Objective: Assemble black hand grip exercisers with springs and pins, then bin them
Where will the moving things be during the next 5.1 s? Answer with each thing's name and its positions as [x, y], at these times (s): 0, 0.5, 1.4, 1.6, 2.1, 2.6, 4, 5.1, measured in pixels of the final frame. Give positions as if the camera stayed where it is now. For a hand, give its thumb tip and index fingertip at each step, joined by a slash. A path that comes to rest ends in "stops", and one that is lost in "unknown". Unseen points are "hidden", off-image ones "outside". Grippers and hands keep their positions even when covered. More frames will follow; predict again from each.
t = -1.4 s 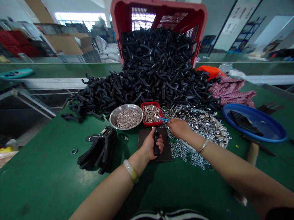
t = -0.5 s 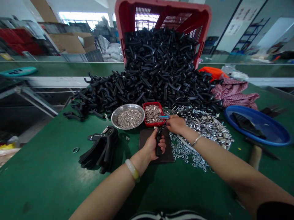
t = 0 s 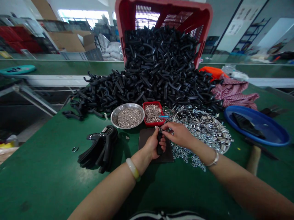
metal spring with black adjusting knob: hidden hidden hidden hidden hidden hidden [179, 128] [168, 130]
right hand: [165, 132]/[163, 129] [163, 128]/[163, 128] [189, 117]/[188, 114] [189, 117]/[188, 115] [188, 117]/[187, 116] [188, 116]/[189, 114] [180, 130]/[175, 126] [172, 134]/[170, 126]

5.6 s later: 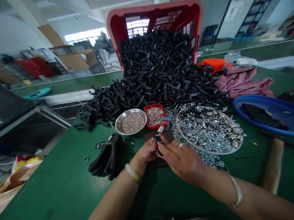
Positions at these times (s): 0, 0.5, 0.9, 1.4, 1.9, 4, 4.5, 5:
black plastic grip handle: [158, 142] [160, 141] [160, 135] [157, 135] [158, 135] [162, 143] stops
metal spring with black adjusting knob: [160, 130] [160, 129] [166, 132] [165, 132] [165, 132] [170, 141] stops
wooden-handled hammer: [274, 163] [274, 163] [274, 163] [274, 163] [274, 163] hidden [268, 153] [227, 149]
left hand: [156, 143]/[162, 143] [161, 144]/[165, 142] [167, 133]/[164, 134] [165, 132]/[161, 136] [164, 133]/[163, 136] [160, 130]/[163, 130] [163, 134]/[161, 135] [164, 137]/[162, 137]
right hand: [166, 155]/[157, 146] [167, 149]/[163, 141] [172, 131]/[172, 146] [166, 133]/[169, 136] [165, 134]/[169, 139] unknown

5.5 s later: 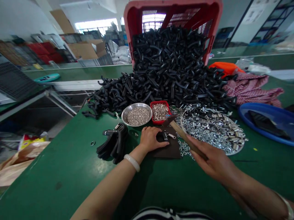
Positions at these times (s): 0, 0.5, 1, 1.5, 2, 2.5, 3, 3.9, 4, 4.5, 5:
black plastic grip handle: [163, 134] [163, 134] [173, 120] [177, 126] [183, 128] [178, 130] [179, 133] [180, 136] [179, 137] [174, 140] [171, 143]
black plastic grip handle: hidden hidden hidden hidden hidden [166, 128] [168, 131] [168, 121] [168, 123] [168, 132] [167, 134]
metal spring with black adjusting knob: [172, 136] [171, 136] [181, 125] [186, 116] [194, 120] [189, 118] [191, 122] [189, 124] [187, 125] [179, 130] [175, 135]
wooden-handled hammer: [185, 137] [219, 142] [266, 160] stops
left hand: [169, 143]/[161, 132] [168, 145]/[160, 131] [185, 132]/[169, 118] [146, 100]/[149, 102] [138, 90]/[138, 89] [176, 109]/[179, 118] [175, 113]/[178, 124] [174, 117]/[176, 126] [176, 120]/[176, 128] [174, 123]/[174, 131] [173, 126]/[172, 136]
right hand: [194, 151]/[187, 135] [218, 153]/[223, 136] unknown

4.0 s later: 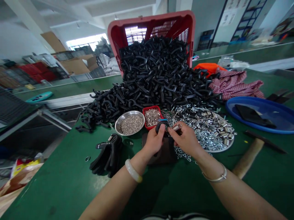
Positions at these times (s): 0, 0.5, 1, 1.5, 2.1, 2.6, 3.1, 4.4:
black plastic grip handle: [170, 141] [168, 145] [165, 148] [160, 136] [159, 143] [155, 143] [155, 143] [160, 144]
black plastic grip handle: [159, 128] [160, 137] [160, 140] [158, 130] [157, 135] [152, 134] [152, 134] [158, 136]
metal spring with black adjusting knob: [176, 128] [171, 134] [168, 139] [163, 137] stops
left hand: [163, 125]/[165, 132] [163, 128]/[166, 136] [163, 131]/[163, 141] [165, 137]/[157, 126] [164, 152]/[160, 130] [151, 122]/[149, 120] [150, 121]/[149, 120] [159, 137]/[156, 137]
right hand: [168, 129]/[172, 132] [166, 135]/[168, 140] [163, 140]/[163, 140] [160, 129]/[158, 133] [153, 119]/[152, 118] [154, 113]/[154, 113] [155, 113]/[157, 114] [168, 137]/[166, 135]

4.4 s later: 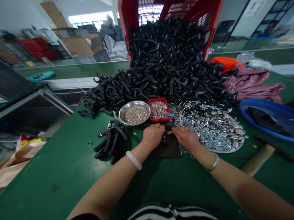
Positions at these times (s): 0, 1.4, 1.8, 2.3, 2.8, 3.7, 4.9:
black plastic grip handle: [164, 138] [164, 138] [164, 138] [164, 139] [164, 140] [158, 144] [159, 142]
black plastic grip handle: [164, 130] [165, 128] [164, 127] [164, 128] [165, 130] [157, 130] [156, 129]
small blue-handled tool: [170, 114] [170, 114] [170, 114] [170, 114] [170, 114] [171, 114] [179, 125]
wooden-handled hammer: [259, 159] [231, 148] [187, 140] [247, 149] [273, 198] [262, 169] [262, 169]
left hand: [166, 131]/[162, 131] [168, 149]/[165, 126] [167, 149]/[164, 126] [168, 149]/[163, 126] [168, 147]/[163, 131] [157, 132]/[155, 123] [159, 132]/[158, 123]
right hand: [174, 132]/[173, 129] [235, 175]/[231, 153] [208, 165]/[201, 145] [253, 164]/[256, 151] [232, 156]/[232, 140] [170, 118]/[171, 114] [167, 128]/[171, 127]

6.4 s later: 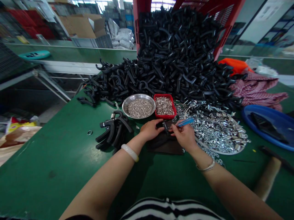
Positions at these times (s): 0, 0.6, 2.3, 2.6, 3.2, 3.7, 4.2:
small blue-handled tool: [186, 123] [185, 121] [166, 100] stops
right hand: [171, 125]/[174, 125] [172, 125]/[176, 124] [147, 110]/[148, 109] [147, 109]/[146, 110] [166, 112]/[166, 112] [180, 127]/[176, 125] [180, 129]/[176, 127]

